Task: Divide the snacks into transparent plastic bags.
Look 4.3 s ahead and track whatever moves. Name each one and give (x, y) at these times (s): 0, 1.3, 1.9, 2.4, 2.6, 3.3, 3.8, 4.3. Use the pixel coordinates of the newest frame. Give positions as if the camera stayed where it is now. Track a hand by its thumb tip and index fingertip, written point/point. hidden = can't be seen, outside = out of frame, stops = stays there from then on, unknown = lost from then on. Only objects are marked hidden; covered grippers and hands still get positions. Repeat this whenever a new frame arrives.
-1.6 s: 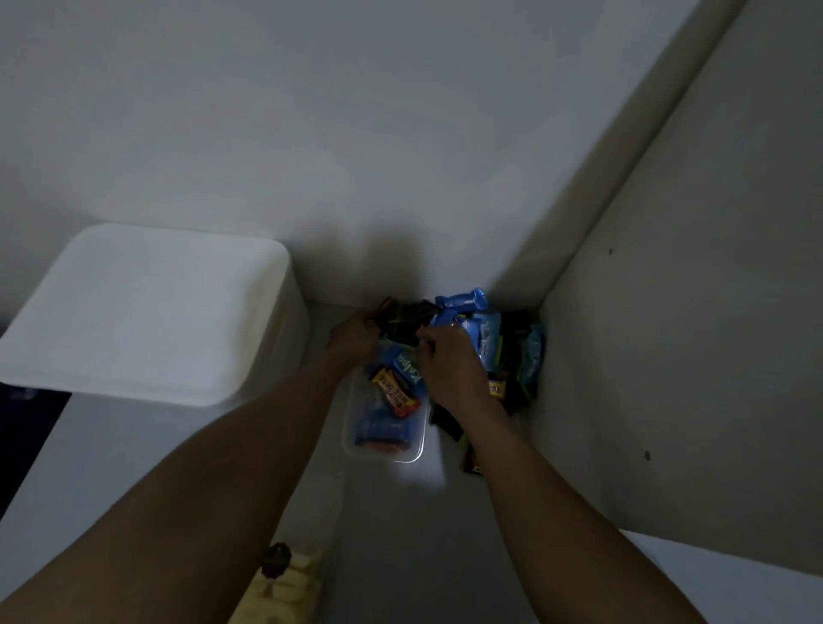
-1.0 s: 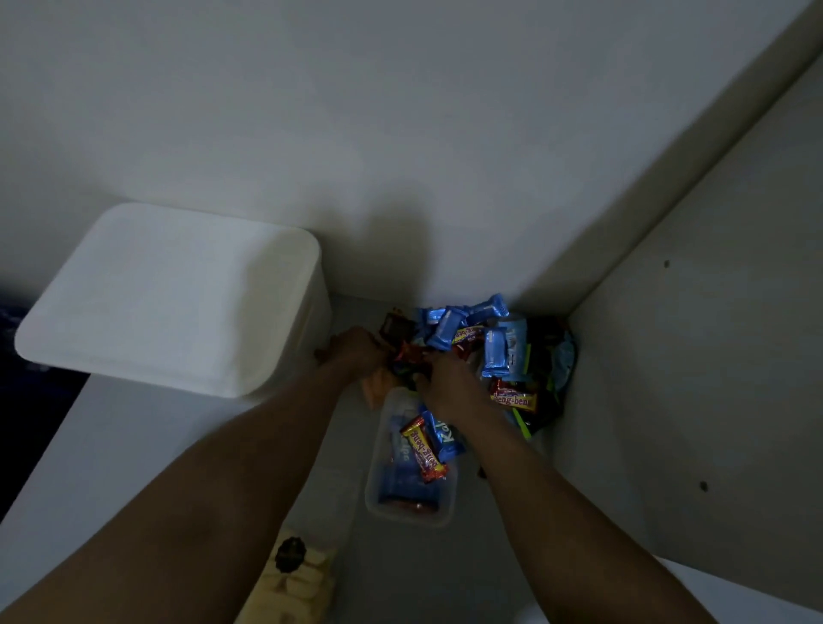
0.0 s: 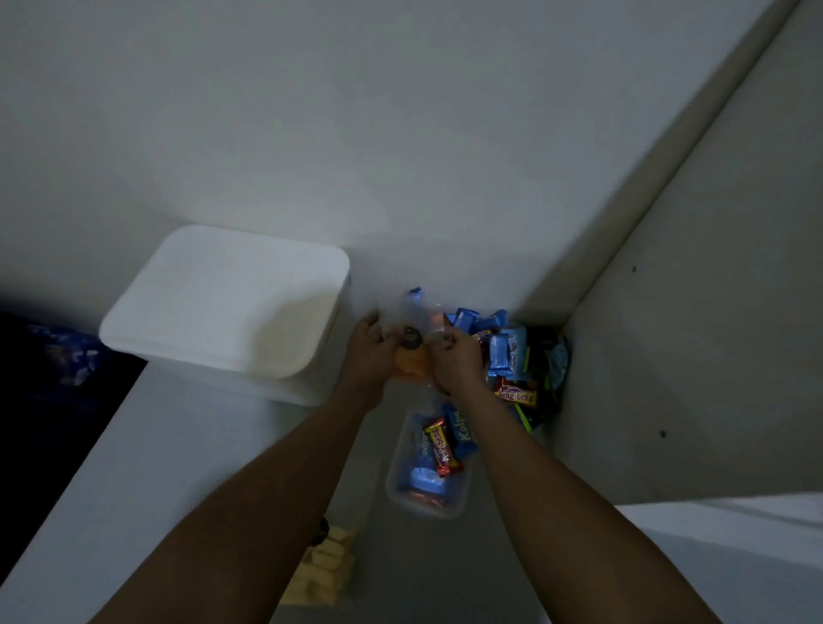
clear bag of orange snacks: (411, 347) (481, 370) (492, 385) (488, 371) (484, 372) (495, 348) (481, 378) (475, 364)
left hand: (404, 333)/(394, 315) (438, 266)/(455, 261) (482, 257)/(497, 270) (445, 226)/(467, 264) (488, 249)/(494, 248) (445, 225)/(456, 236) (460, 247)/(483, 256) (441, 219)/(461, 247)
right hand: (434, 341)/(429, 341) (531, 284)/(520, 277) (526, 270)/(520, 266) (532, 242)/(517, 248) (518, 239)/(500, 244) (622, 206)/(557, 225) (472, 270)/(471, 251) (468, 245)/(460, 252)

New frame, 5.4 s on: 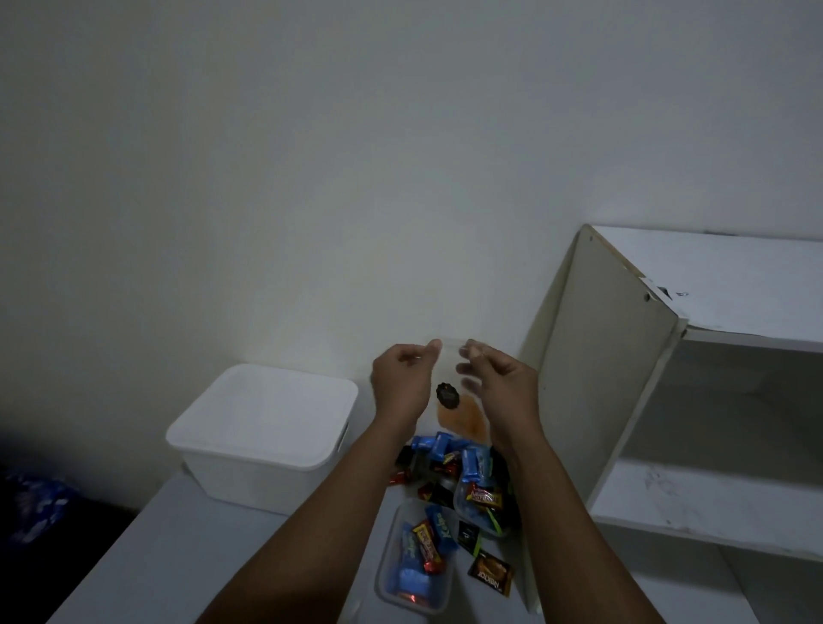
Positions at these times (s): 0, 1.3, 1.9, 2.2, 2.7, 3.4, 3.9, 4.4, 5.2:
clear bag of orange snacks: (454, 398) (449, 419) (451, 414) (450, 416) (436, 415) (443, 484) outside outside outside
left hand: (433, 339)/(425, 350) (449, 369)/(453, 380) (450, 380)/(452, 369) (441, 380)/(445, 370) (427, 361)/(431, 379) (422, 484)/(422, 472) outside outside outside
right hand: (471, 352)/(464, 345) (463, 362)/(456, 377) (457, 380)/(455, 363) (452, 392)/(449, 364) (437, 386)/(428, 384) (491, 418)/(471, 433) outside outside outside

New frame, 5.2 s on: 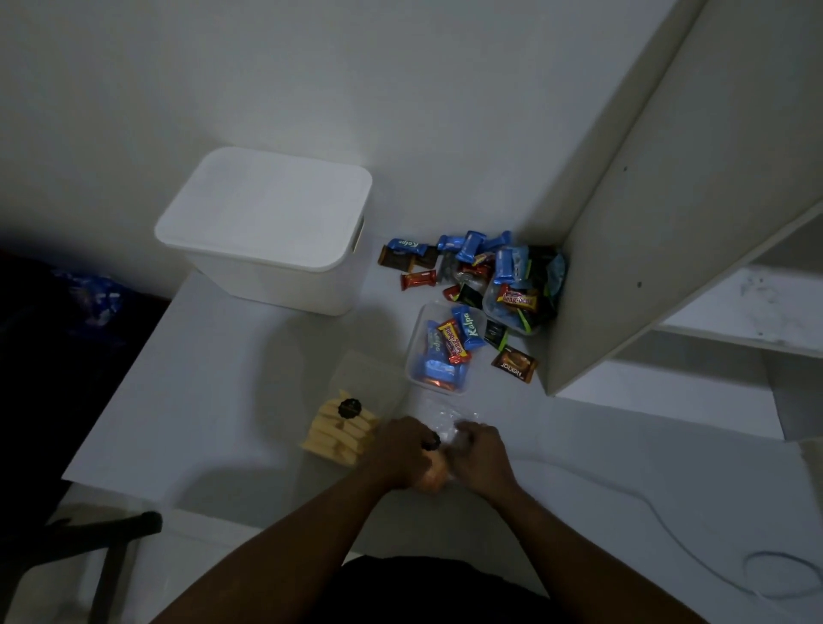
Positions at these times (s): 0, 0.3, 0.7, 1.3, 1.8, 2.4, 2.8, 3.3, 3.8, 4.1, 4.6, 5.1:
clear bag of dark cookies: (449, 266) (449, 266) (449, 266) (451, 275) (453, 282) (458, 263) (459, 252) (460, 232) (483, 210) (518, 229) (579, 289) (691, 318)
left hand: (429, 454)/(433, 435) (459, 405)/(455, 387) (472, 288)/(469, 287) (445, 289)/(449, 270) (450, 292)/(443, 257) (442, 275)/(440, 270) (440, 215)/(433, 201) (458, 165)/(464, 169) (496, 85)/(497, 107) (534, 92)/(536, 103) (597, 94)/(613, 119) (781, 95)/(768, 109)
right hand: (439, 450)/(453, 429) (476, 390)/(479, 376) (513, 310)/(508, 306) (464, 274)/(460, 281) (466, 260)/(463, 263) (474, 238)/(487, 232) (479, 220)/(478, 212) (484, 189)/(482, 179) (522, 104)/(522, 118) (569, 88)/(571, 118) (712, 123)/(696, 128) outside

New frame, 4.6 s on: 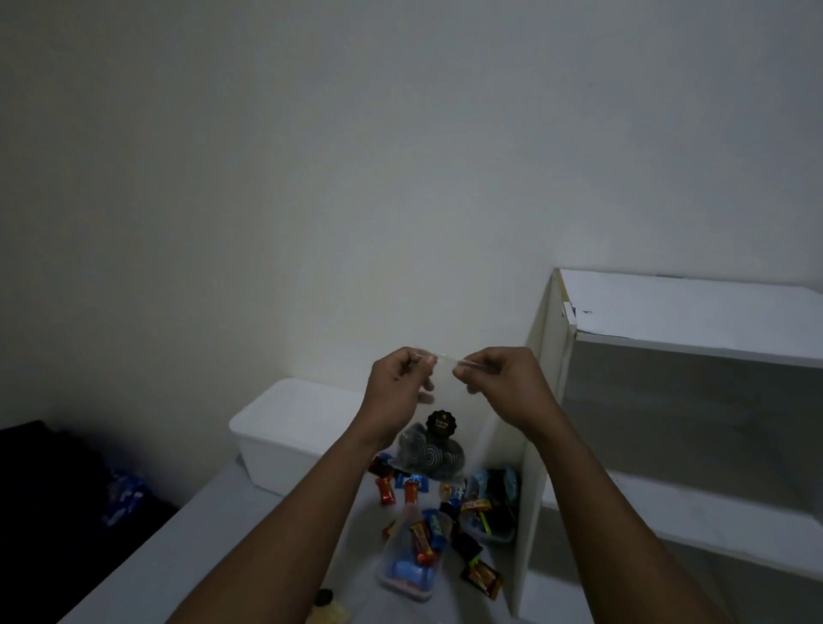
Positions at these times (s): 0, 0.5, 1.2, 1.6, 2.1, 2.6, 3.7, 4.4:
clear bag of dark cookies: (436, 427) (460, 429) (476, 422) (488, 415) (501, 421) (510, 406) (520, 391) (521, 411)
left hand: (427, 356)/(436, 363) (452, 357)/(451, 360) (452, 343)/(462, 347) (454, 332)/(462, 348) (477, 337)/(485, 358) (474, 322)/(484, 343) (476, 313)/(500, 326) (495, 330)/(504, 344)
right hand: (455, 365)/(458, 367) (468, 353)/(464, 356) (499, 338)/(487, 347) (517, 328)/(500, 344) (492, 349)/(488, 350) (522, 330)/(518, 341) (566, 310)/(544, 320) (511, 340)/(510, 343)

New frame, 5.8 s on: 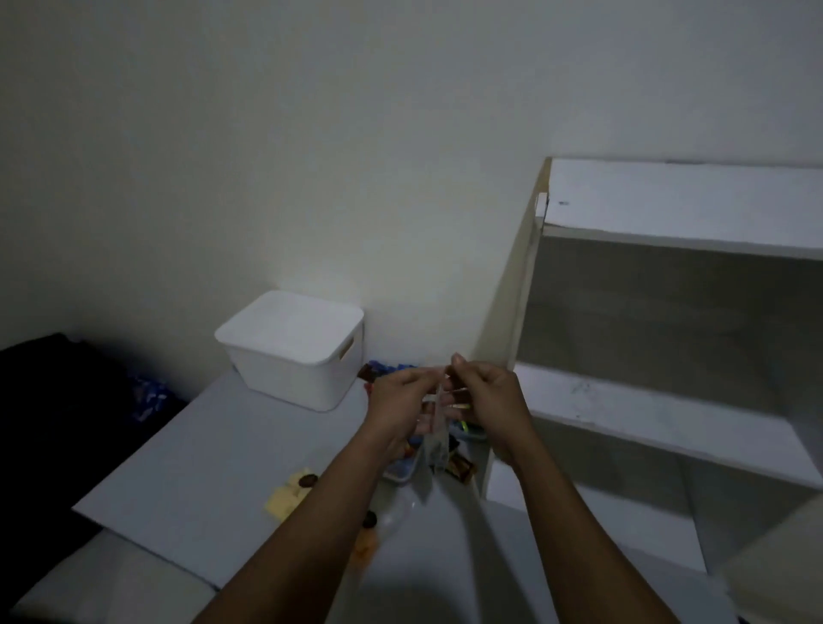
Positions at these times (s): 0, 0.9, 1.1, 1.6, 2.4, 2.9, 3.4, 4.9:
clear bag of dark cookies: (438, 431) (447, 458) (437, 447) (438, 460) (431, 454) (434, 457) (434, 458) (436, 507)
left hand: (441, 371)/(447, 375) (443, 420)/(446, 424) (435, 426)/(440, 423) (428, 441)/(433, 432) (418, 426)/(425, 429) (421, 422)/(428, 429) (426, 429)/(430, 433) (406, 514)/(403, 496)
right hand: (455, 357)/(442, 376) (454, 402)/(448, 417) (445, 413)/(440, 409) (439, 455)/(433, 413) (431, 437)/(424, 441) (435, 425)/(426, 433) (441, 421)/(432, 430) (453, 486)/(444, 484)

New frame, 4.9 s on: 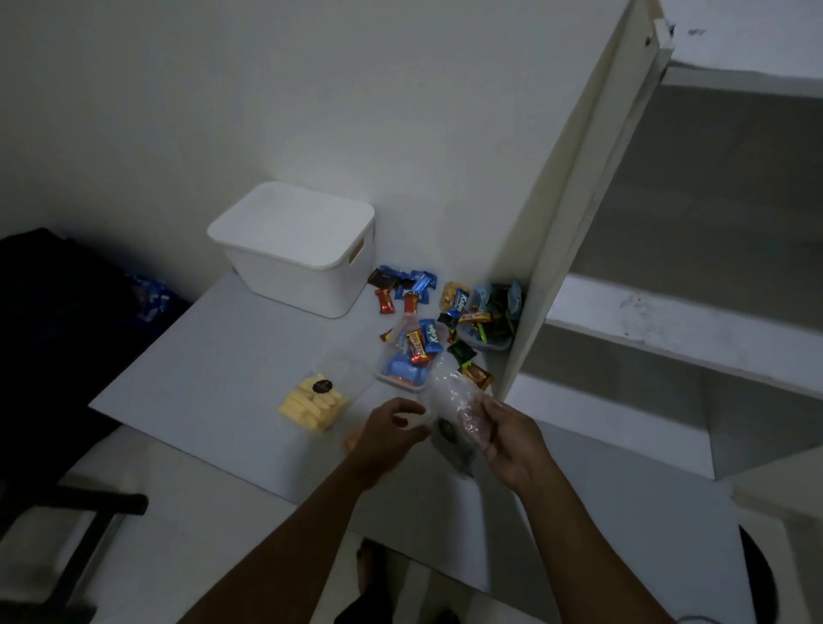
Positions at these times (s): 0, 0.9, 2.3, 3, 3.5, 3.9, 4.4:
clear bag of dark cookies: (455, 417) (450, 474) (436, 468) (438, 479) stops
clear bag of tan crackers: (450, 299) (450, 299) (450, 299) (450, 299) (452, 297) (443, 308) (426, 305)
left hand: (430, 427)/(427, 409) (432, 472)/(432, 456) (429, 428)/(430, 407) (447, 300)/(449, 289) (440, 297)/(453, 282) (432, 302)/(422, 302) (434, 281)/(430, 277)
right hand: (481, 402)/(469, 399) (447, 478)/(475, 447) (446, 420)/(459, 407) (455, 307)/(451, 308) (441, 304)/(432, 307) (421, 310)/(425, 323) (433, 288)/(422, 281)

